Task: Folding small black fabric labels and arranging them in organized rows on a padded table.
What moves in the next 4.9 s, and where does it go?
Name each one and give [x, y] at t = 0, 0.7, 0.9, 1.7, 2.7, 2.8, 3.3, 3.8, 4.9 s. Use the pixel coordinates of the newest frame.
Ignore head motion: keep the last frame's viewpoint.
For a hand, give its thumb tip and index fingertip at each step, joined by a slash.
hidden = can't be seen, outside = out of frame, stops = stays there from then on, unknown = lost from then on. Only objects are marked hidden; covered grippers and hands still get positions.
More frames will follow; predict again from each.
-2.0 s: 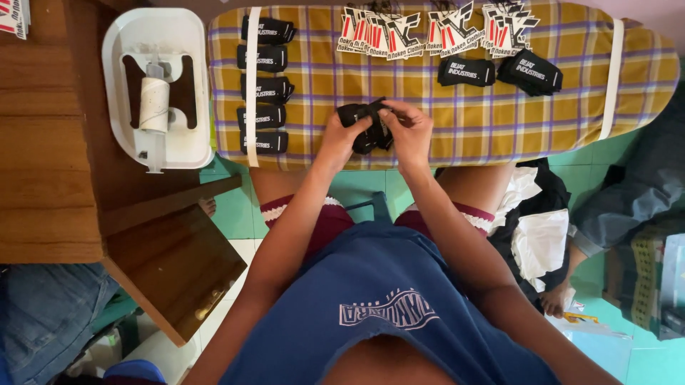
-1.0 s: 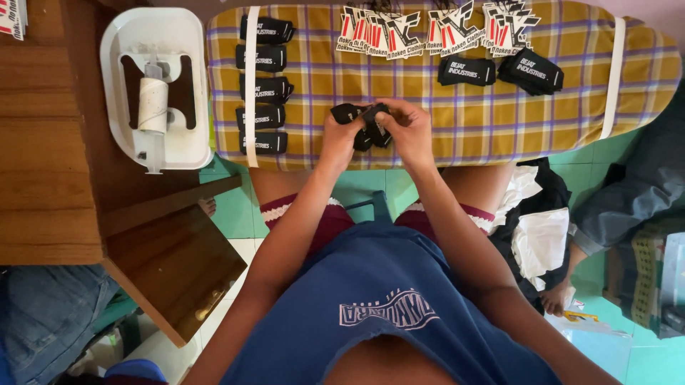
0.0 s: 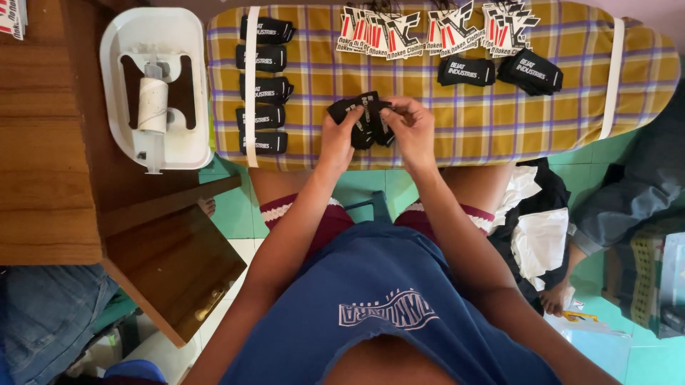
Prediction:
stack of black printed labels: [384, 123] [377, 117] [393, 112] [401, 128] [384, 130] [387, 129] [387, 124] [373, 119] [313, 139]
thick stack of black printed labels: [354, 119] [356, 123] [356, 123] [355, 132] [348, 131] [351, 132] [352, 132] [331, 147] [354, 147]
left hand: [366, 104]/[364, 104] [367, 110]/[365, 107] [367, 107]/[369, 105] [377, 125]/[376, 121] [368, 119]/[363, 117] [371, 119]/[366, 117] [372, 118]/[368, 115] [344, 124]/[343, 125] [356, 138]/[353, 128]
right hand: [380, 108]/[383, 104] [377, 107]/[382, 101] [388, 99]/[400, 80] [379, 134]/[387, 108] [387, 141]/[400, 132] [398, 133]/[405, 120] [380, 129]/[381, 113] [381, 120]/[380, 105] [362, 135]/[363, 110]

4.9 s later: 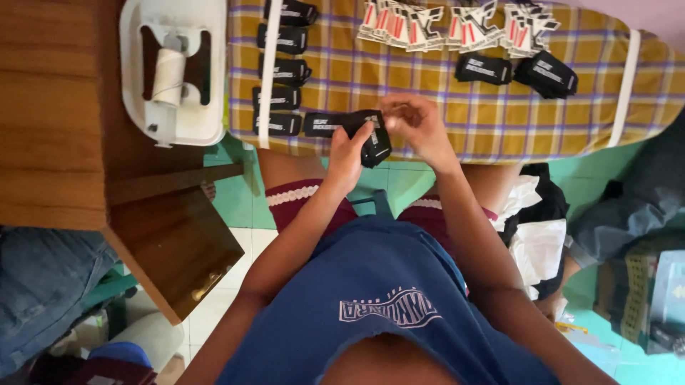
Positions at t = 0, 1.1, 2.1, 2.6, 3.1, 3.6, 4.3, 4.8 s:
stack of black printed labels: hidden [428, 125] [438, 114] [425, 117] [427, 117] [442, 114] [427, 120] [446, 111]
thick stack of black printed labels: [369, 136] [404, 114] stops
left hand: [373, 127]/[369, 117] [420, 101]/[418, 104] [418, 99]/[416, 101] [415, 101]/[413, 102] [424, 107]/[421, 115] [416, 104]/[418, 105] [421, 101]/[417, 103] [415, 102]/[420, 100]
right hand: [380, 122]/[382, 97] [427, 109]/[430, 107] [444, 97]/[445, 92] [427, 102]/[429, 97] [429, 100]/[434, 94] [451, 97]/[449, 91] [431, 105]/[435, 90] [457, 98]/[457, 91]

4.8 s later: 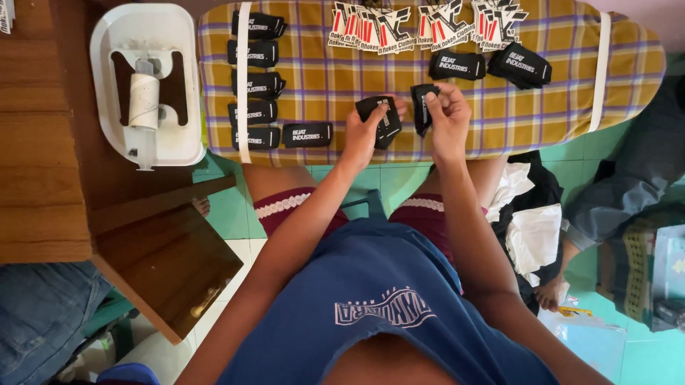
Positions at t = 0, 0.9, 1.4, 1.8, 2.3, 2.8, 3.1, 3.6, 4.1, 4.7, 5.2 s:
stack of black printed labels: [423, 109] [399, 120] [414, 104] [414, 106] [407, 107] [421, 101] [414, 119] [397, 119] [401, 116] [406, 119] [410, 117]
left hand: [389, 104]/[394, 101] [392, 100]/[390, 102] [387, 105]/[392, 103] [397, 110]/[393, 98] [395, 110]/[394, 98] [386, 112]/[391, 93] [389, 112]/[391, 93] [389, 110]/[391, 109] [393, 119]/[395, 112] [395, 110]/[392, 103] [393, 110]/[392, 100]
right hand: [433, 95]/[432, 88] [397, 106]/[404, 91] [425, 94]/[426, 89] [425, 95]/[427, 83] [417, 94]/[413, 91] [428, 89]/[445, 65] [414, 98]/[417, 92] [397, 103]/[402, 98] [402, 100]/[408, 96] [405, 101]/[407, 95] [416, 99]/[415, 95]

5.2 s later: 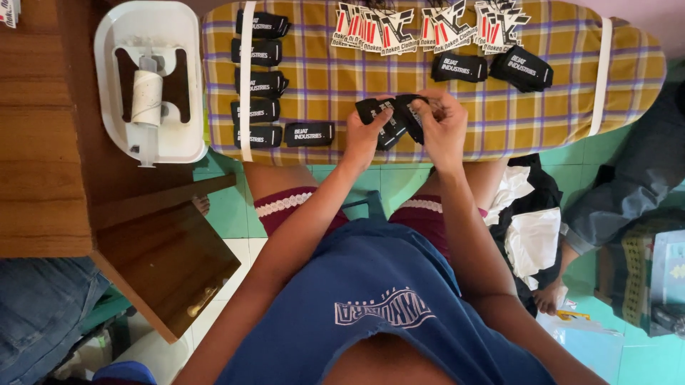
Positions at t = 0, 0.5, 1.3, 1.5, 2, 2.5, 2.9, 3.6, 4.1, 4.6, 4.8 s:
stack of black printed labels: [411, 118] [396, 118] [407, 107] [408, 110] [401, 111] [426, 94] [405, 126] [410, 115] [449, 113] [409, 118] [387, 114]
thick stack of black printed labels: [380, 121] [377, 121] [379, 122] [380, 122] [379, 122] [380, 121] [378, 120] [382, 120] [397, 83] [389, 90] [389, 90]
left hand: [394, 110]/[392, 100] [394, 111]/[393, 111] [389, 110]/[387, 112] [397, 112]/[393, 115] [396, 107]/[393, 104] [390, 120]/[396, 92] [392, 114]/[394, 96] [401, 106]/[398, 108] [413, 90]/[395, 44] [391, 106]/[404, 121] [380, 91]/[398, 86]
right hand: [416, 100]/[416, 96] [395, 105]/[402, 99] [416, 90]/[417, 86] [410, 92]/[415, 88] [406, 100]/[408, 102] [430, 77]/[435, 70] [399, 112]/[405, 105] [412, 100]/[416, 96] [456, 94]/[460, 92] [408, 106]/[421, 83] [386, 127]/[407, 87]

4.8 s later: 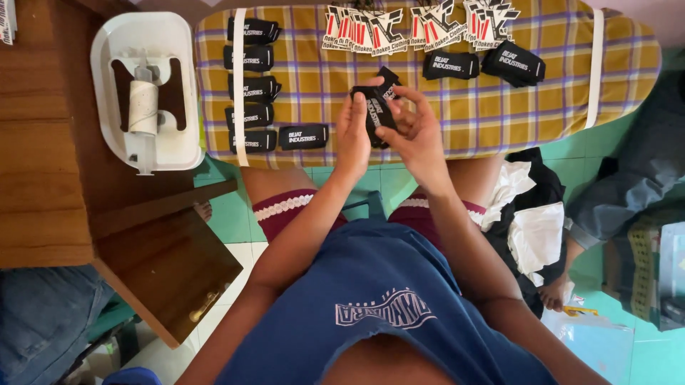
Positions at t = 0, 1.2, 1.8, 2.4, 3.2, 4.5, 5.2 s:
stack of black printed labels: [376, 114] [386, 125] [392, 131] [380, 128] [293, 108] [303, 109] [303, 109]
thick stack of black printed labels: [384, 83] [384, 83] [384, 83] [384, 83] [384, 83] [388, 110] [360, 121]
left hand: [367, 91]/[385, 86] [384, 135]/[392, 107] [380, 136]/[389, 128] [366, 136]/[365, 128] [355, 178]/[357, 172] [356, 169]/[361, 168] [357, 115]/[371, 96]
right hand: [375, 127]/[395, 87] [392, 121]/[390, 111] [396, 129]/[393, 125] [388, 133]/[394, 106] [286, 99]/[281, 94] [376, 112]/[383, 103] [371, 130]/[382, 117]

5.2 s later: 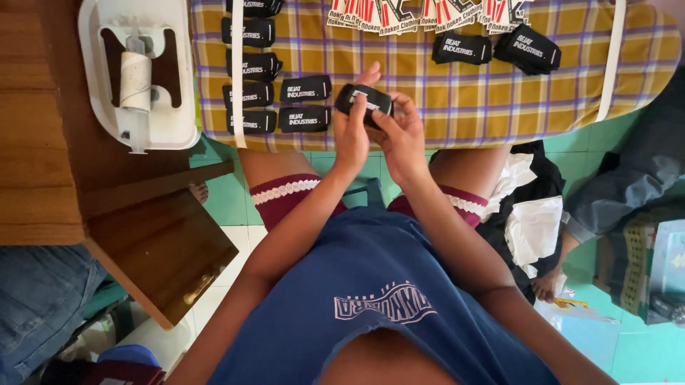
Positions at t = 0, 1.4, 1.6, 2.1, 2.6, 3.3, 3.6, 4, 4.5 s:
left hand: [363, 96]/[379, 76] [386, 85]/[388, 95] [384, 88]/[387, 94] [384, 91]/[386, 94] [377, 87]/[379, 93] [380, 93]/[383, 93] [378, 95]/[384, 94] [379, 95]/[384, 95] [375, 86]/[382, 83]
right hand: [377, 113]/[388, 100] [398, 86]/[401, 81] [397, 83]/[402, 78] [393, 81]/[400, 76] [406, 76]/[408, 72] [386, 91]/[393, 87] [387, 86]/[392, 85] [389, 85]/[396, 79] [416, 74]/[418, 69]

